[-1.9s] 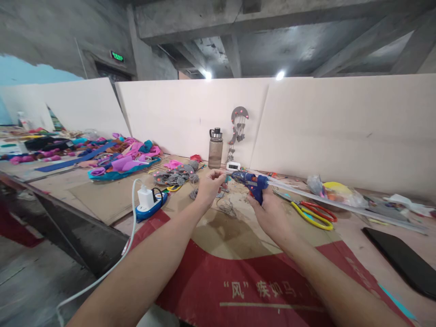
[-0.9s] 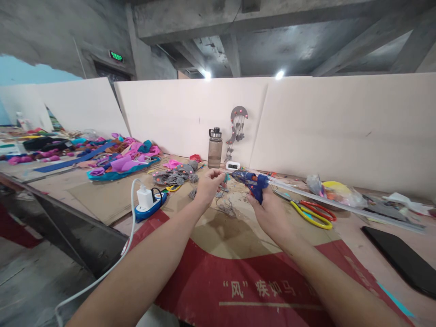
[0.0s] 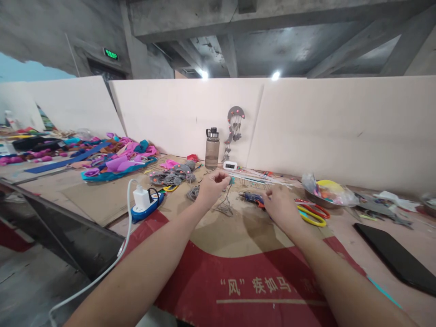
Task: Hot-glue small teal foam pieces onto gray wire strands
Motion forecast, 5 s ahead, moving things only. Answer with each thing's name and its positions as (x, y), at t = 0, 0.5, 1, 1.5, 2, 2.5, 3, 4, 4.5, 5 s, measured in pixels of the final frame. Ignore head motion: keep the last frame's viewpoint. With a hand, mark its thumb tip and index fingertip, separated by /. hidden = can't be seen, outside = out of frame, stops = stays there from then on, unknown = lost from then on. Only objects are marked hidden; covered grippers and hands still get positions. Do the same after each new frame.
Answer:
blue hot glue gun: (258, 199) hidden hidden hidden hidden hidden hidden (264, 214) hidden hidden
teal foam piece on gray strand: (232, 180) (239, 183) (240, 186) (240, 188) (241, 189) (244, 190) (245, 191) (244, 195) stops
left hand: (230, 178)/(229, 181) (237, 182)/(237, 183) (241, 182)/(236, 184) (241, 184)/(236, 186) (243, 184)/(238, 188) (247, 188)/(240, 190) (248, 189)/(242, 190) stops
right hand: (260, 193)/(267, 198) (243, 189)/(250, 185) (246, 190)/(241, 187) (245, 192)/(238, 192) (247, 191)/(243, 191) (250, 188)/(249, 189) (251, 188)/(249, 188) (247, 190)/(250, 195) stops

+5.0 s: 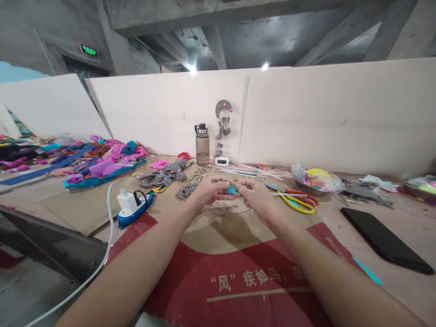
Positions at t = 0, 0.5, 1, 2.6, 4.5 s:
teal foam piece on gray strand: (232, 190) (232, 189) (232, 192) (232, 194) (195, 166)
left hand: (232, 185)/(232, 185) (233, 184)/(233, 186) (234, 189)/(233, 191) (233, 194)/(232, 195) (193, 164)/(190, 168)

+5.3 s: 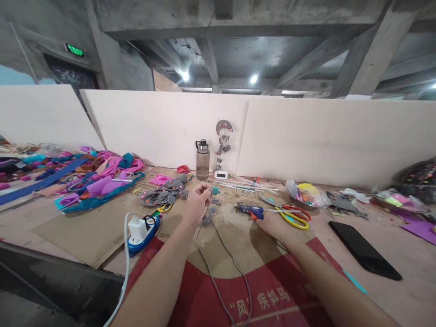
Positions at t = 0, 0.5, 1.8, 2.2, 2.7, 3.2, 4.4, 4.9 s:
blue hot glue gun: (253, 212) (257, 196) (250, 203) stops
teal foam piece on gray strand: (215, 191) (220, 194) (225, 196) stops
left hand: (214, 189)/(210, 190) (220, 191)/(215, 193) (225, 194)/(222, 196) stops
right hand: (257, 220)/(259, 220) (252, 208)/(252, 205) (248, 216)/(245, 213) stops

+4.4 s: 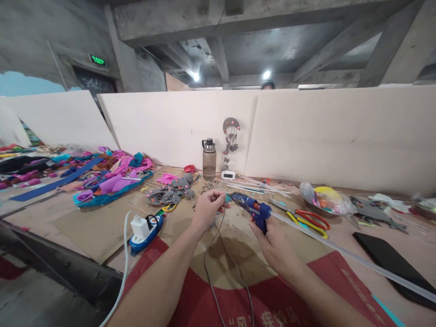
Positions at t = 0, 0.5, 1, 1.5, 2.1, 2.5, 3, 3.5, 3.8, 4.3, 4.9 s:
blue hot glue gun: (255, 208) (255, 208) (265, 200) (256, 219) (247, 216) (242, 214) stops
teal foam piece on gray strand: (228, 198) (227, 197) (224, 196) (228, 199) (237, 205) (240, 207) stops
left hand: (227, 194)/(225, 197) (226, 194)/(224, 196) (223, 193)/(222, 196) (229, 200)/(231, 201) (233, 206)/(235, 203) (240, 208)/(240, 206) (242, 207)/(239, 208) (238, 205)/(236, 208) (238, 205)/(236, 207) (238, 208)/(236, 209) (239, 209)/(237, 210)
right hand: (252, 221)/(250, 217) (252, 221)/(250, 215) (259, 215)/(258, 214) (261, 216)/(266, 220) (240, 204)/(242, 207) (245, 204)/(244, 208) (245, 206)/(244, 209) (245, 208)/(244, 213) stops

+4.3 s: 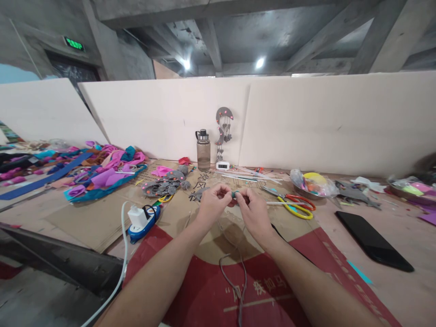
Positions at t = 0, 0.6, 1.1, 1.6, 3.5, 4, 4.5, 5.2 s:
teal foam piece on gray strand: (234, 194) (234, 196) (235, 197) (234, 199) (238, 194) (242, 194) (238, 197) (235, 196)
right hand: (238, 194)/(238, 200) (238, 195)/(239, 198) (239, 195)/(238, 198) (238, 197)/(237, 200) (243, 191)/(241, 195) (246, 190)/(245, 195) (242, 193)/(241, 198) (238, 196)/(236, 198)

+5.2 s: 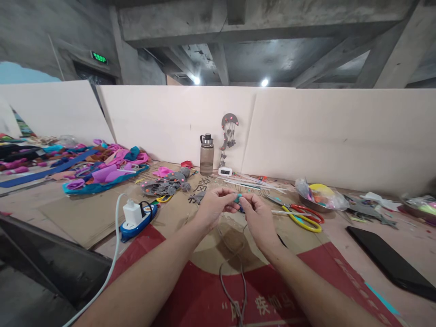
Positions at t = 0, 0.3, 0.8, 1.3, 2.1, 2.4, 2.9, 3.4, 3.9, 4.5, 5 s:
blue hot glue gun: (240, 208) (240, 208) (240, 208) (246, 209) (249, 197) (250, 193) (233, 117) (254, 192) (247, 199) stops
teal foam piece on gray strand: (238, 198) (230, 192) (195, 179) (197, 177) (212, 182) (215, 184) (208, 184) (217, 189) (221, 192) stops
left hand: (240, 195)/(236, 196) (229, 192)/(227, 192) (195, 179)/(194, 179) (196, 176)/(195, 177) (212, 180)/(210, 183) (213, 183)/(212, 185) (208, 182)/(206, 186) (216, 186)/(214, 189) (222, 189)/(220, 194) stops
right hand: (241, 197)/(238, 200) (237, 201)/(236, 201) (245, 196)/(238, 201) (247, 198)/(248, 207) unknown

